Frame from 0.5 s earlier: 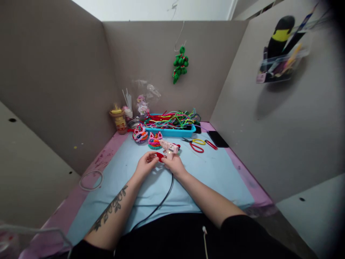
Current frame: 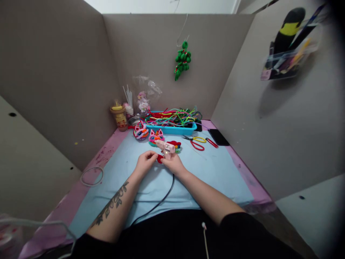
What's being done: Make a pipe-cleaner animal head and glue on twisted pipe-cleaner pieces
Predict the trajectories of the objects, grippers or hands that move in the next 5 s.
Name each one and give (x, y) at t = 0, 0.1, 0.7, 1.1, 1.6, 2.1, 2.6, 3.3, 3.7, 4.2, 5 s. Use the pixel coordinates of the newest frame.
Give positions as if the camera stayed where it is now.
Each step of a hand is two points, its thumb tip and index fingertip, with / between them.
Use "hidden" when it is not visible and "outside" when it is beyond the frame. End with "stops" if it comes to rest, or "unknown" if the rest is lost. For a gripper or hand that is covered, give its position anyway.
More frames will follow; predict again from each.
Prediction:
small red pipe-cleaner piece: (160, 159) (160, 158) (151, 152) stops
left hand: (158, 155)/(158, 158) (158, 156)/(158, 157) (148, 149)/(149, 152) stops
right hand: (161, 159)/(161, 155) (161, 159)/(161, 154) (163, 159)/(163, 156) (161, 163)/(162, 161) stops

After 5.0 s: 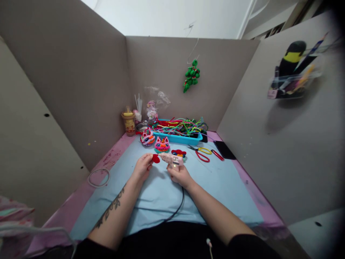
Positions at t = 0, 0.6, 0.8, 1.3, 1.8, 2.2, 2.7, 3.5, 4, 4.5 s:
pink hot glue gun: (173, 160) (149, 153) (143, 153) (127, 154) stops
small red pipe-cleaner piece: (156, 158) (96, 145) (121, 134) (170, 147) (177, 152) (177, 154) (177, 155) stops
left hand: (154, 155)/(154, 158) (90, 143)/(89, 146) (115, 131)/(114, 134) (167, 145)/(165, 147) (174, 154)/(173, 152) (175, 156)/(174, 154) stops
right hand: (168, 169)/(169, 170) (144, 166)/(149, 157) unknown

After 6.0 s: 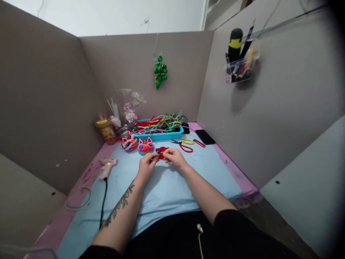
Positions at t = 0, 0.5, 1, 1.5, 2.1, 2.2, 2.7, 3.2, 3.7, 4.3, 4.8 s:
left hand: (158, 157)/(159, 157) (157, 157)/(159, 157) (157, 158)/(159, 157) (158, 158)/(160, 157) (158, 158)/(160, 158) (158, 158)/(160, 158) (156, 154)/(154, 150) (157, 154)/(156, 154) (161, 162)/(161, 164) stops

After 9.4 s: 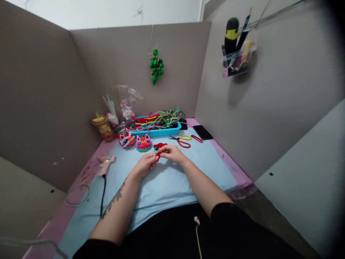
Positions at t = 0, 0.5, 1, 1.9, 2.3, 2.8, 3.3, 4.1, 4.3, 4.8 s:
right hand: (159, 155)/(158, 153) (159, 155)/(158, 153) (160, 155)/(159, 153) (159, 156)/(159, 153) (160, 156)/(159, 153) (159, 156)/(159, 153) (159, 156)/(159, 153) (160, 152)/(158, 151) (162, 148)/(160, 149) (162, 149)/(163, 152)

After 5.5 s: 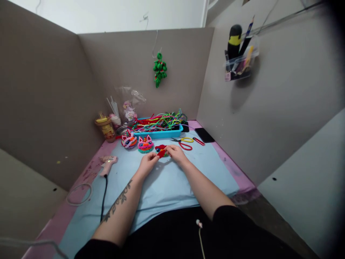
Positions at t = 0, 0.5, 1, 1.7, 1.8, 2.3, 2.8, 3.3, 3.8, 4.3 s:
small red pipe-cleaner piece: (161, 153) (166, 148) (161, 142) (158, 144) (158, 144) (157, 146) (157, 147) (158, 148) (157, 148) (155, 147)
left hand: (160, 156)/(158, 159) (156, 153)/(156, 152) (153, 155)/(155, 154) (150, 156)/(154, 154) (152, 157)/(156, 155) (158, 160)/(160, 152) (158, 161)/(161, 151) (153, 155)/(156, 151) (155, 156)/(159, 150) (154, 154)/(156, 150)
right hand: (166, 147)/(165, 151) (170, 145)/(171, 148) (162, 138)/(162, 139) (156, 141)/(157, 139) (156, 141)/(157, 140) (156, 143)/(157, 142) (156, 144)/(157, 144) (156, 146)/(157, 146) (170, 149)/(160, 140) (164, 158)/(163, 143)

